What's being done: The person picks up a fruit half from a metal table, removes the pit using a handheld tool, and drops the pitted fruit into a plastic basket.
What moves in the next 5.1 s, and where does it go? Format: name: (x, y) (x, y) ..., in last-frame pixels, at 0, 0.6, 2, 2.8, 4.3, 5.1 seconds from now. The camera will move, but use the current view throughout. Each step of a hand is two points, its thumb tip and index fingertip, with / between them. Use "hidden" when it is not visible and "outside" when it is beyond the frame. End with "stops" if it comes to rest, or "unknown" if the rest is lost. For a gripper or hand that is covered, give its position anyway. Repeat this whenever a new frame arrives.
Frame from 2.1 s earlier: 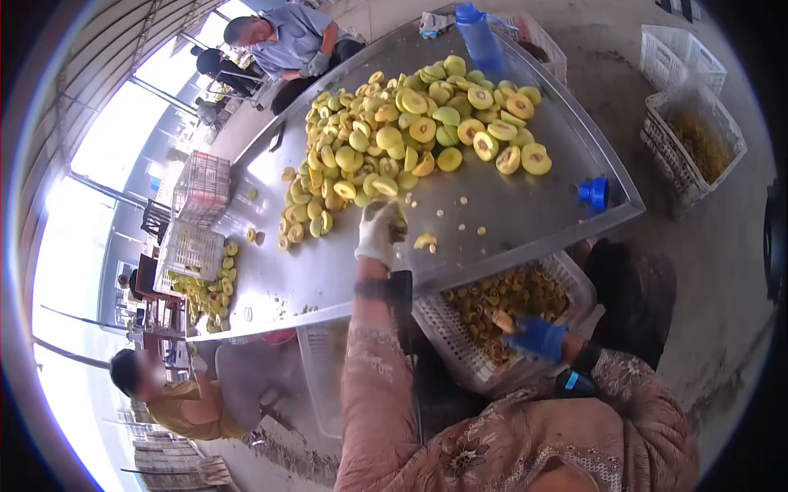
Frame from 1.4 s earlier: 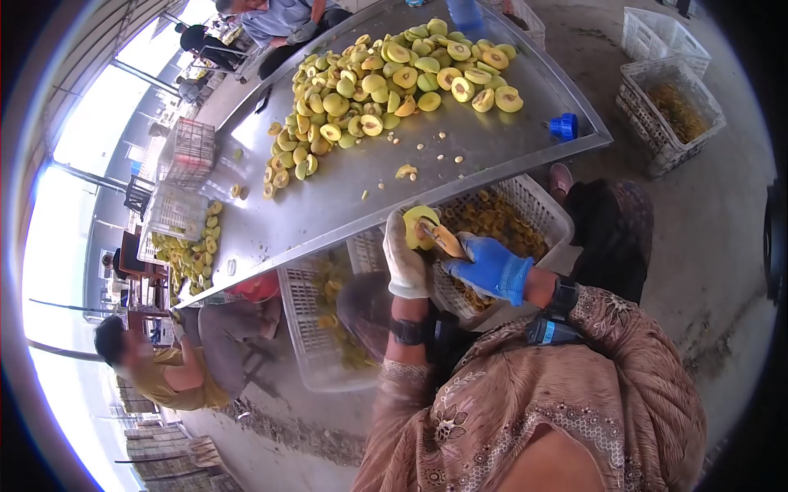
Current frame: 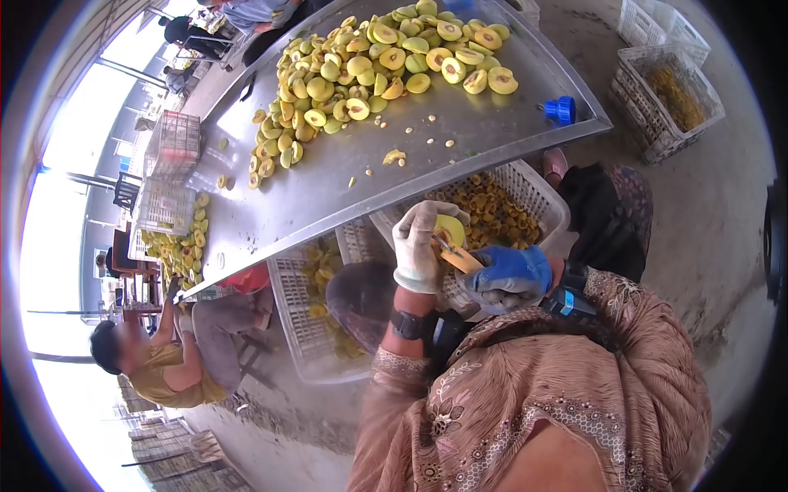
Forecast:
wooden-handled pitting tool: (457, 256) (480, 260) (453, 209) (451, 249) (484, 242) (525, 198)
yellow-green fruit half: (448, 231) (313, 266) hidden hidden hidden hidden
yellow-green fruit half: hidden hidden (387, 177) (430, 227) hidden hidden
yellow-green fruit half: (475, 81) (475, 81) (475, 81) (475, 81) (475, 81) (466, 101)
left hand: (424, 205)/(450, 213) (285, 250)/(299, 246) (364, 160)/(380, 158) (402, 209)/(422, 205) (389, 118)/(373, 103) (478, 89)/(466, 84)
right hand: (465, 279)/(478, 290) (485, 275)/(491, 267) (450, 237)/(451, 222) (449, 281)/(448, 258) (488, 264)/(496, 257) (517, 218)/(517, 216)

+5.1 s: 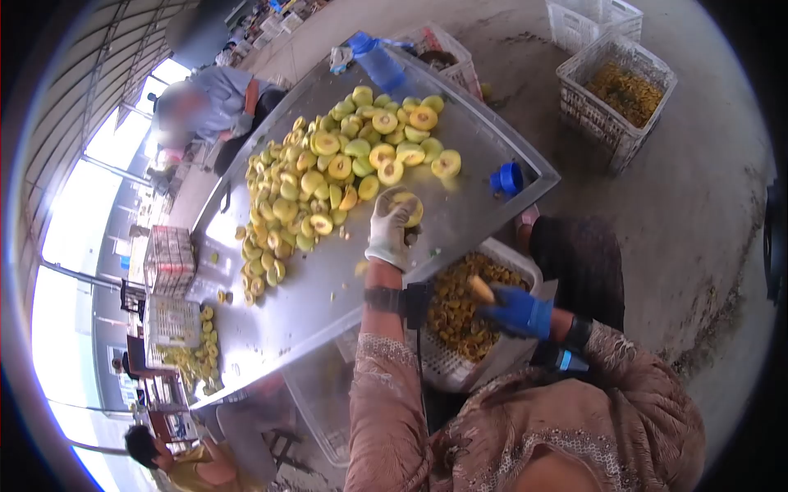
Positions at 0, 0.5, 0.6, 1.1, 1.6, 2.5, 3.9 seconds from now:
wooden-handled pitting tool: (481, 289) (430, 325) (428, 329) (428, 341) (422, 354) (466, 316) (435, 340)
yellow-green fruit half: (408, 208) (405, 302) (402, 307) (404, 323) (406, 332) hidden hidden
yellow-green fruit half: (446, 164) (446, 164) (446, 164) (446, 164) (446, 164) (446, 164) (409, 326)
left hand: (413, 198)/(403, 192) (384, 299)/(380, 297) (380, 304)/(383, 306) (379, 318)/(379, 320) (377, 320)/(405, 312) (318, 262)/(290, 249) (370, 320)/(398, 308)
right hand: (475, 313)/(479, 306) (429, 352)/(429, 338) (427, 356)/(425, 340) (430, 366)/(422, 342) (431, 378)/(432, 380) (465, 335)/(477, 338) (432, 362)/(433, 346)

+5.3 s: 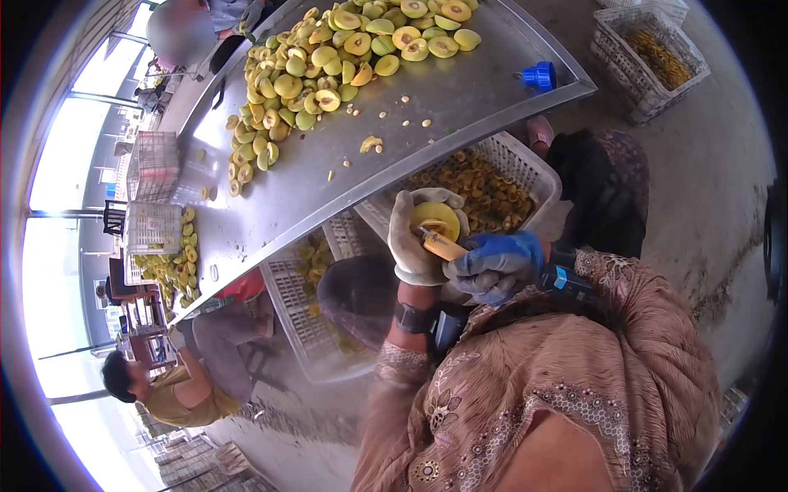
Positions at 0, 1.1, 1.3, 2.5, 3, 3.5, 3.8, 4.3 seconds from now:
wooden-handled pitting tool: (443, 247) (495, 193) (491, 193) (485, 199) (487, 199) (482, 168) (468, 187) (451, 224)
yellow-green fruit half: (442, 47) (442, 47) (442, 47) (442, 47) (435, 97) (423, 174) (442, 206) (412, 211)
yellow-green fruit half: (415, 50) (415, 50) (415, 50) (419, 34) (392, 106) (362, 127) stops
left hand: (400, 195)/(438, 198) (386, 63)/(373, 53) (394, 67)/(379, 59) (436, 44)/(420, 16) (395, 117)/(389, 90) (444, 189)/(412, 147) (470, 240)/(432, 176) (379, 203)/(405, 182)
right hand: (460, 269)/(464, 278) (493, 212)/(501, 224) (492, 211)/(500, 224) (482, 218)/(488, 224) (486, 220)/(492, 226) (475, 198)/(477, 199) (459, 222)/(456, 210) (449, 253)/(448, 231)

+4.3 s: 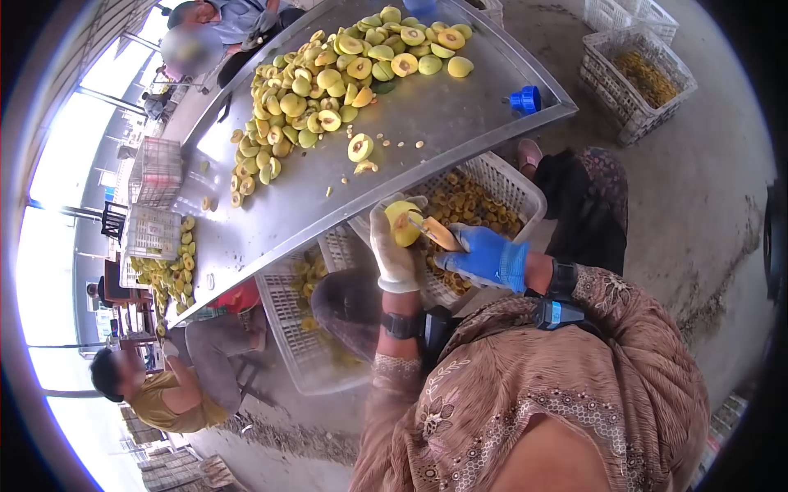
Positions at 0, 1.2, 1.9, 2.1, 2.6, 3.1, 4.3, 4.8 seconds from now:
wooden-handled pitting tool: (438, 234) (448, 236) (448, 242) (463, 229) (471, 220) (463, 193) (429, 229) (434, 235)
yellow-green fruit half: (403, 223) (427, 223) (383, 213) (344, 245) hidden hidden hidden hidden
yellow-green fruit half: (359, 148) (359, 148) (359, 148) (359, 148) (359, 148) (356, 148) (405, 211) (414, 211)
left hand: (372, 212)/(397, 195) (405, 199)/(426, 199) (351, 197)/(378, 191) (315, 233)/(332, 224) (327, 163)/(301, 146) (361, 139)/(355, 135) (377, 201)/(392, 191) (382, 191)/(407, 192)
right hand: (435, 259)/(435, 241) (453, 260)/(457, 265) (455, 261)/(465, 264) (466, 249)/(473, 251) (470, 242)/(478, 244) (462, 214)/(465, 219) (423, 253)/(429, 240) (434, 260)/(427, 236)

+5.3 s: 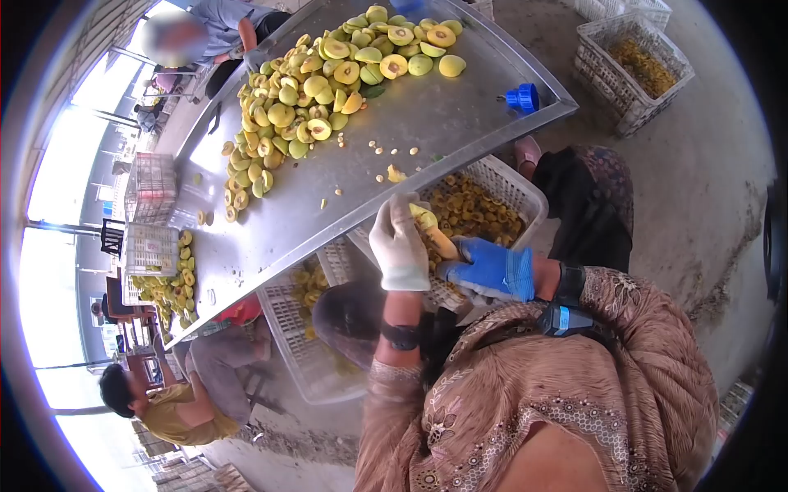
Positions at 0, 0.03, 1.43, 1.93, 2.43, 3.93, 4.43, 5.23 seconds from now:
wooden-handled pitting tool: (440, 242) (439, 242) (441, 254) (454, 257) (459, 257) (484, 214) (432, 236) (444, 250)
yellow-green fruit half: (421, 220) (420, 219) (425, 230) (438, 232) (341, 251) hidden hidden hidden
yellow-green fruit half: (452, 65) (452, 65) (452, 65) (452, 65) (452, 65) (387, 157) (393, 222) (415, 235)
left hand: (393, 196)/(415, 198) (391, 196)/(412, 197) (381, 211)/(408, 202) (405, 201)/(436, 206) (311, 234)/(328, 225) (364, 152)/(389, 143) (349, 208)/(391, 199) (374, 211)/(420, 216)
right hand: (437, 273)/(436, 268) (434, 272)/(433, 265) (446, 285)/(435, 279) (474, 278)/(463, 295) (461, 278)/(472, 279) (486, 243)/(483, 240) (434, 264)/(434, 241) (455, 277)/(462, 248)

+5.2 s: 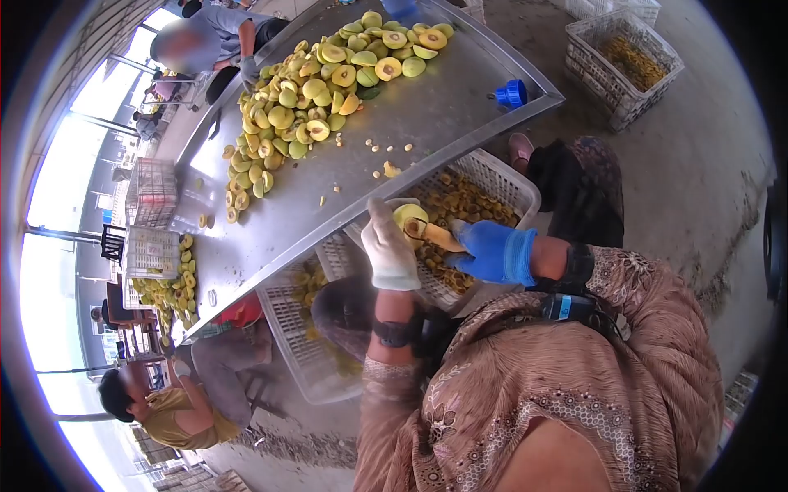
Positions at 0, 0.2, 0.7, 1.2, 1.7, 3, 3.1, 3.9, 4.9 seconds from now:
wooden-handled pitting tool: (438, 236) (435, 226) (436, 230) (442, 237) (457, 240) (395, 210) (392, 225) (413, 258) (477, 195)
yellow-green fruit half: (410, 221) (405, 212) (415, 209) (429, 215) (346, 235) hidden hidden hidden hidden
left hand: (370, 197)/(415, 203) (366, 194)/(402, 187) (391, 177)/(404, 187) (422, 180)/(431, 194) (325, 220)/(324, 214) (394, 143)/(370, 138) (392, 147)/(369, 143) (428, 165)/(416, 166) (347, 157)/(363, 159)
right hand: (449, 261)/(456, 235) (441, 255)/(444, 236) (439, 260)/(435, 256) (449, 260)/(450, 266) (461, 258)/(471, 258) (383, 259)/(390, 212) (385, 271)/(390, 221) (423, 291)/(402, 262) (471, 233)/(469, 220)

